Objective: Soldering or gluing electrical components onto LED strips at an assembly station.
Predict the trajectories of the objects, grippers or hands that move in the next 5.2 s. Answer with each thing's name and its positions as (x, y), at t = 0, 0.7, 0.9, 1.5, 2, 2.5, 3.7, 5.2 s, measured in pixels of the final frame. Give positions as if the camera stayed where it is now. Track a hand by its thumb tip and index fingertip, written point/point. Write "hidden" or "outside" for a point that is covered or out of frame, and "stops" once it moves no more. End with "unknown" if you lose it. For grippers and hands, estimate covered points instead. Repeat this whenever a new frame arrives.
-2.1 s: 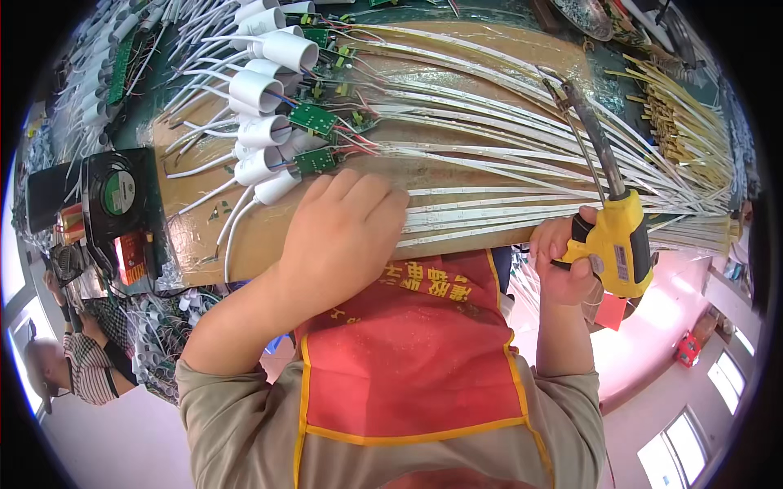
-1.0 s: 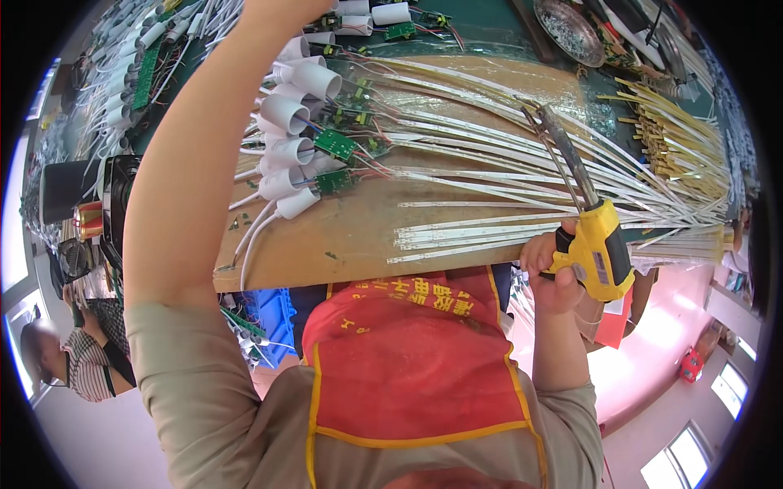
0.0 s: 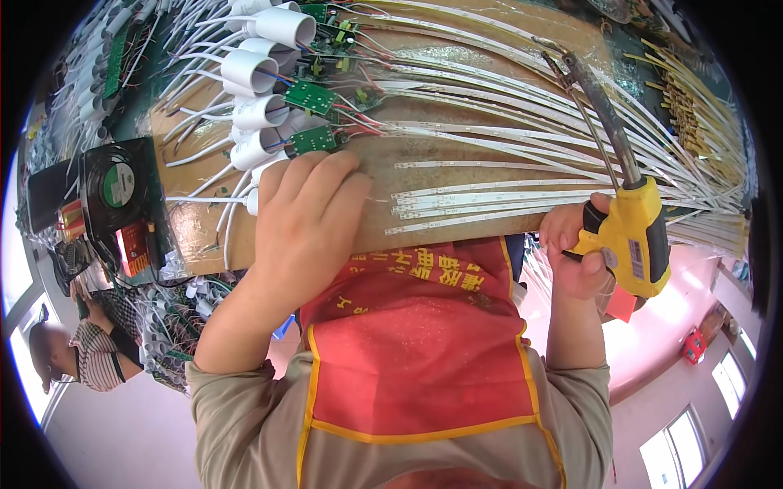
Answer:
yellow soldering gun: (634, 227) (558, 218) (508, 216) (547, 271) (534, 293) (529, 281) (538, 277) (538, 282)
white end cap with cable and circuit board: (254, 202) (300, 220) (316, 226) (265, 216) (272, 209) stops
left hand: (353, 203)/(362, 181) (398, 235)/(410, 225) (411, 253)/(423, 243) (367, 208)/(378, 193) (372, 186)/(377, 171) (374, 178)/(381, 168) (377, 177)/(384, 164) (385, 178)/(385, 165)
right hand: (596, 266)/(589, 181) (471, 255)/(490, 203) (437, 264)/(443, 203) (465, 296)/(464, 257) (493, 317)/(488, 281) (488, 306)/(480, 284) (504, 298)/(505, 281) (501, 308)/(494, 285)

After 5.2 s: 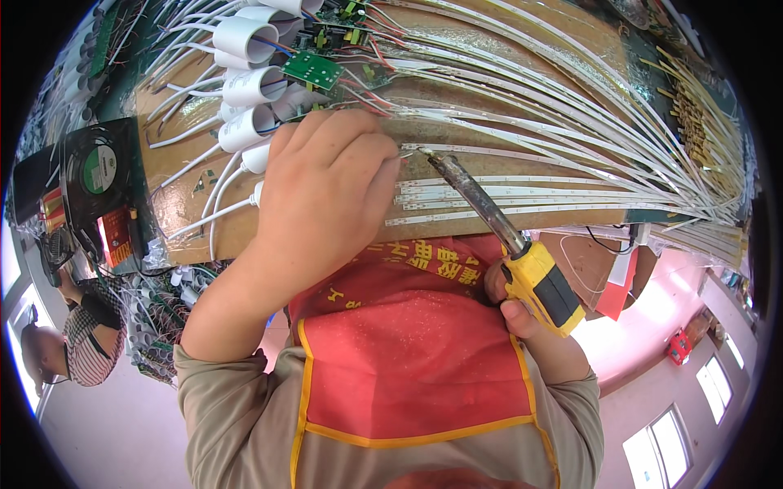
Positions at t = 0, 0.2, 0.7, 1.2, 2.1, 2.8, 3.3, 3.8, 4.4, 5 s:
yellow soldering gun: (540, 280) (533, 277) (535, 277) (555, 302) (577, 211) (564, 302) (526, 291) (527, 285) (529, 287) (541, 292)
left hand: (387, 165)/(389, 151) (384, 161)/(387, 153) (388, 155)/(389, 144) (387, 180)/(390, 174) (375, 164)/(377, 156) stops
right hand: (502, 305)/(493, 280) (486, 301)/(494, 294) (493, 300)/(489, 289) (501, 315)/(506, 284) (492, 275)/(506, 164) (493, 326)/(496, 280) (484, 311)/(482, 281) (484, 307)/(484, 282) (487, 308)/(485, 281) (499, 311)/(499, 291)

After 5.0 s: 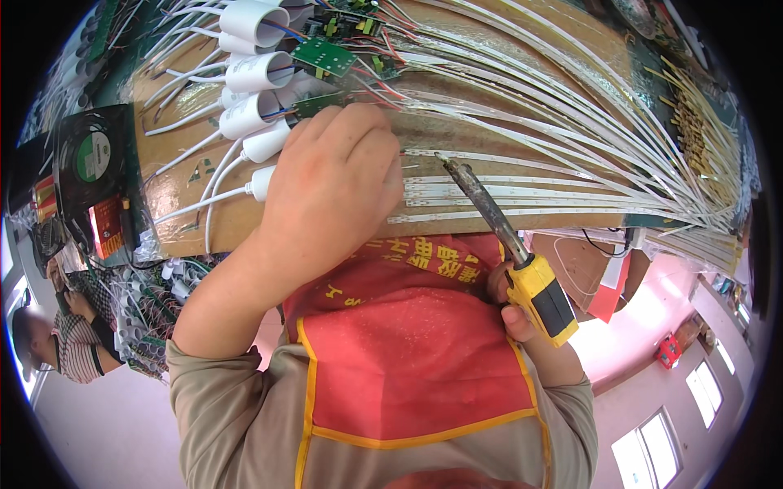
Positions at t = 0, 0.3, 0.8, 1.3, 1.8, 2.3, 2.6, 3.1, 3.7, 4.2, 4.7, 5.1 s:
yellow soldering gun: (538, 292) (536, 291) (534, 287) (535, 285) (530, 285) (523, 280) (524, 280) (524, 279) (585, 282) (646, 244) stops
right hand: (496, 310)/(495, 290) (494, 310)/(497, 294) (490, 304)/(496, 295) (493, 303)/(493, 291) (488, 303)/(486, 286) (481, 304)/(469, 271) (480, 303)/(478, 280) (479, 303)/(472, 272) (540, 306)/(536, 264) (606, 270)/(608, 194) stops

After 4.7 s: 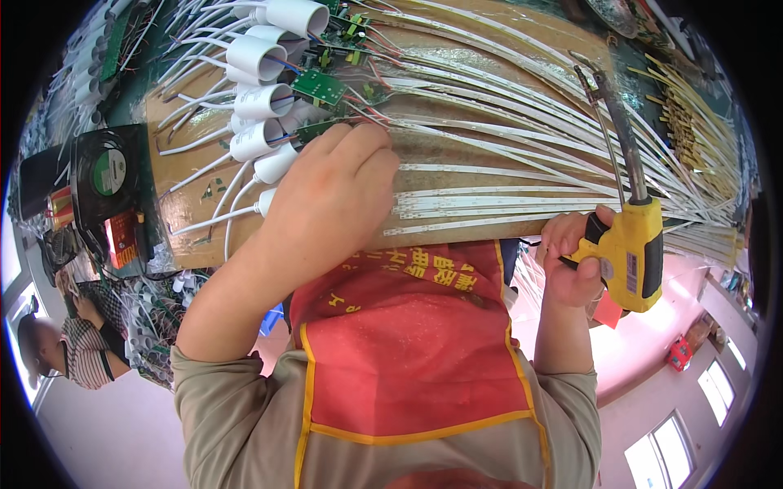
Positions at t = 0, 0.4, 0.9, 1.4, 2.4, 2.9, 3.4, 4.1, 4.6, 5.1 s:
yellow soldering gun: (634, 242) (633, 243) (633, 243) (636, 235) (631, 227) (635, 233) (611, 264) (522, 313) (516, 307) (516, 309)
white end cap with cable and circuit board: (268, 203) (267, 201) (272, 198) (265, 144) (270, 161) stops
white end cap with cable and circuit board: hidden hidden hidden hidden hidden (204, 126) (267, 198) (270, 202) stops
white LED strip: (516, 172) (516, 172) (513, 173) (500, 138) (509, 139) stops
left hand: (378, 185)/(387, 172) (378, 181)/(387, 168) (309, 204)/(325, 177) (303, 145)/(329, 117) unknown
right hand: (592, 269)/(596, 197) (590, 271)/(595, 197) (592, 273)/(596, 195) (596, 262)/(597, 190) (592, 255)/(588, 185) (598, 263)/(595, 187) (563, 302)/(562, 219) (483, 336)/(480, 303) stops

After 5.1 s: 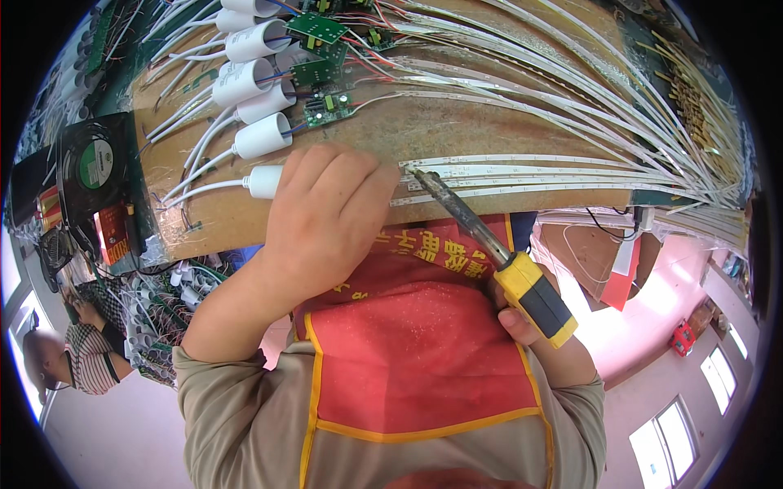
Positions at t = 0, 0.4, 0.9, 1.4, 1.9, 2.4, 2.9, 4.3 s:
left hand: (375, 203)/(389, 168) (368, 186)/(392, 169) (369, 186)/(392, 169) (369, 185)/(393, 170) (380, 177)/(386, 164) (381, 167)/(377, 161) stops

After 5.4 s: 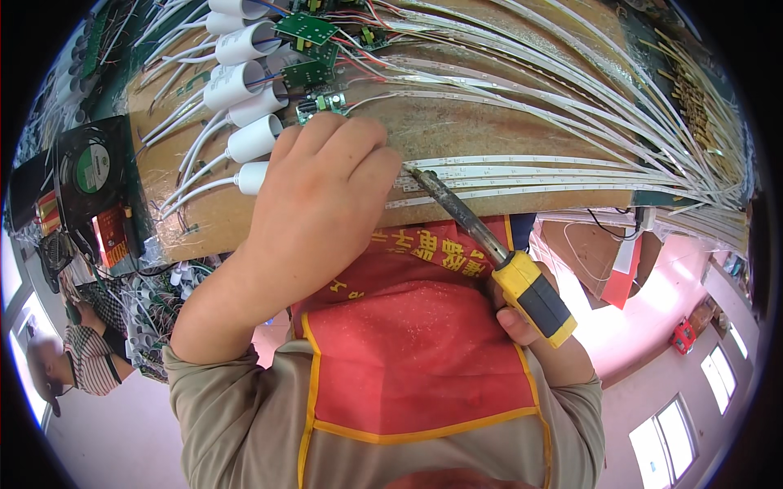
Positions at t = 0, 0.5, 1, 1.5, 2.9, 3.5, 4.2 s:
yellow soldering gun: (529, 289) (557, 287) (657, 227) (661, 212) (652, 210) (650, 198) (655, 203)
white end cap with cable and circuit board: hidden (252, 176) (253, 179) (248, 185) (257, 150) stops
right hand: (492, 318)/(486, 287) (511, 312)/(509, 287) (616, 258)/(611, 176) (626, 242)/(616, 165) (619, 241)/(613, 164) (617, 232)/(602, 158) (618, 238)/(604, 157)

